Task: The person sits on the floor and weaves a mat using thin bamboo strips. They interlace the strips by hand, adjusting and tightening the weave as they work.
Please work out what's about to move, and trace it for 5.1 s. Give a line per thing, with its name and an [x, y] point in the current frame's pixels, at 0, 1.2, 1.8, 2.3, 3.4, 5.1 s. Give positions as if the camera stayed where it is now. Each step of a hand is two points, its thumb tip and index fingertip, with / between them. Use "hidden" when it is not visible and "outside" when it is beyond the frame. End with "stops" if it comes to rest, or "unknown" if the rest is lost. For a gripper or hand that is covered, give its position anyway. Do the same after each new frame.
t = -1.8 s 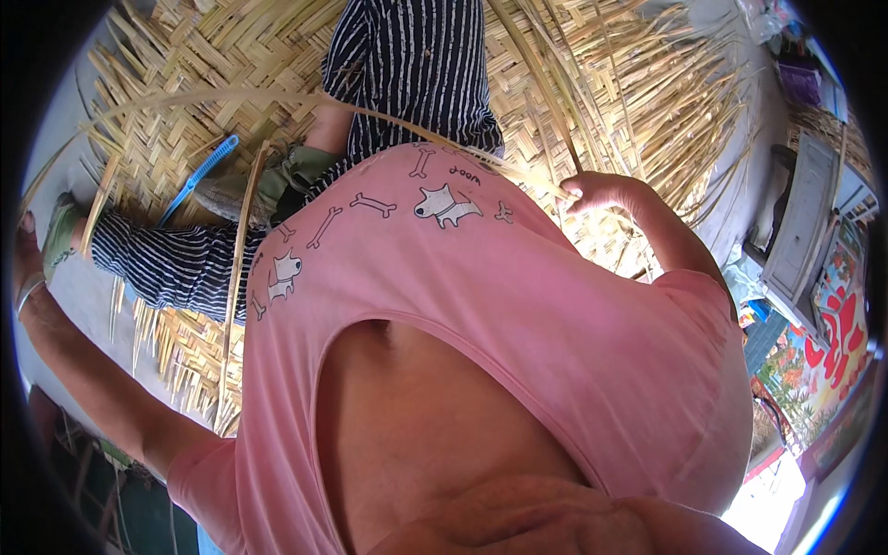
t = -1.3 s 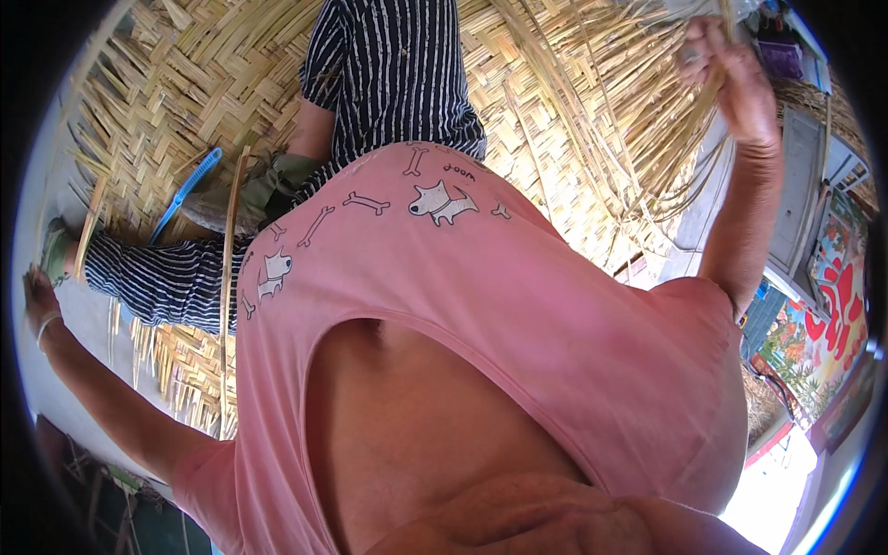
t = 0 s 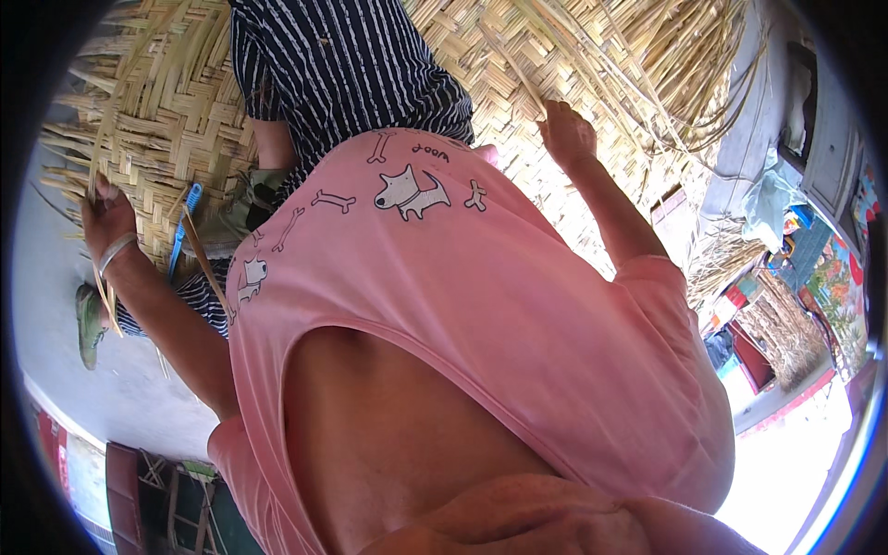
long thin bamboo strip: [139, 49] [155, 96] [118, 161] [118, 121] [124, 50] [110, 68]
left hand: [85, 203]/[91, 179] [131, 149]/[137, 133] [105, 230]/[106, 214] [108, 194]/[108, 184] [110, 113]/[108, 115] [104, 116]/[99, 109]
right hand: [539, 122]/[549, 111] outside unknown

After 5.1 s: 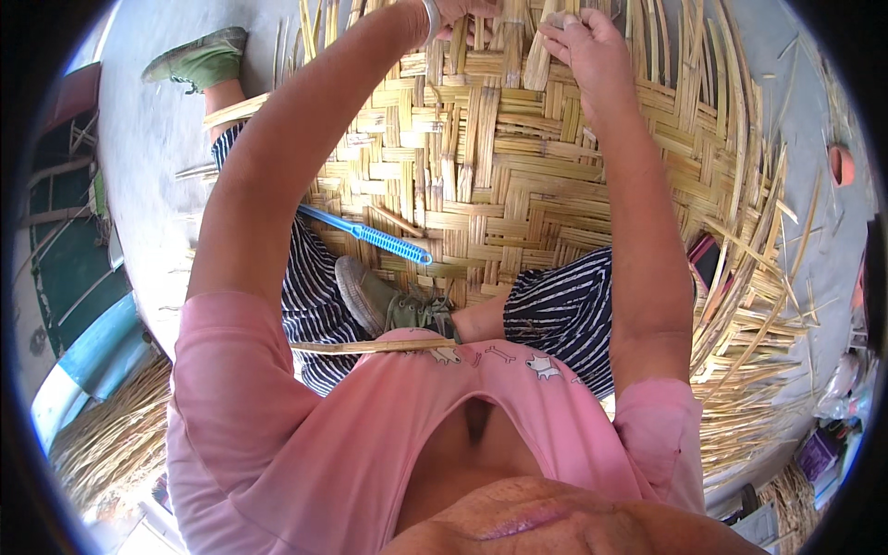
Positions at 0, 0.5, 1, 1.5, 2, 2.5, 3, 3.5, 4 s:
long thin bamboo strip: [552, 19] [561, 22] [553, 18] [549, 14] [548, 26] [510, 45] [503, 43] [502, 43] [428, 42]
left hand: [478, 14]/outside outside outside outside outside [411, 45]/[405, 44] [384, 39]/[400, 42] [404, 38]/[396, 43] [391, 50]/[400, 42]
right hand: [567, 15]/[558, 12] [568, 22]/[566, 16] [569, 21]/[567, 13] [557, 32]/[561, 18] [567, 38]/[575, 34] [564, 43]/[577, 44] [570, 44]/[591, 50] [618, 54]/[629, 59] [437, 44]/[444, 31]

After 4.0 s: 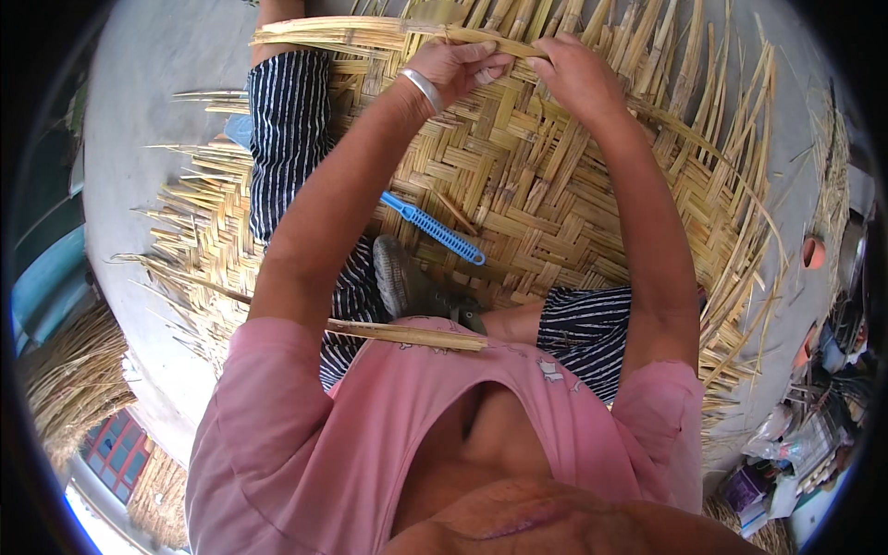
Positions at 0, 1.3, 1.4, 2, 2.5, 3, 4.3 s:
long thin bamboo strip: [524, 50] [547, 41] [543, 45] [540, 50] [528, 52] [476, 40] [476, 30]
left hand: [488, 42]/[495, 37] [536, 33]/[530, 26] [535, 21]/[542, 17] [457, 28]/[464, 18] [442, 30]/[456, 26] [405, 31]/[406, 27] [454, 28]/[454, 21]
right hand: [534, 56]/[538, 44] [544, 49]/[551, 39] [541, 55]/[547, 38] [551, 60]/[543, 48] [551, 66]/[547, 56] [507, 47]/[508, 37] [481, 32]/[478, 35]

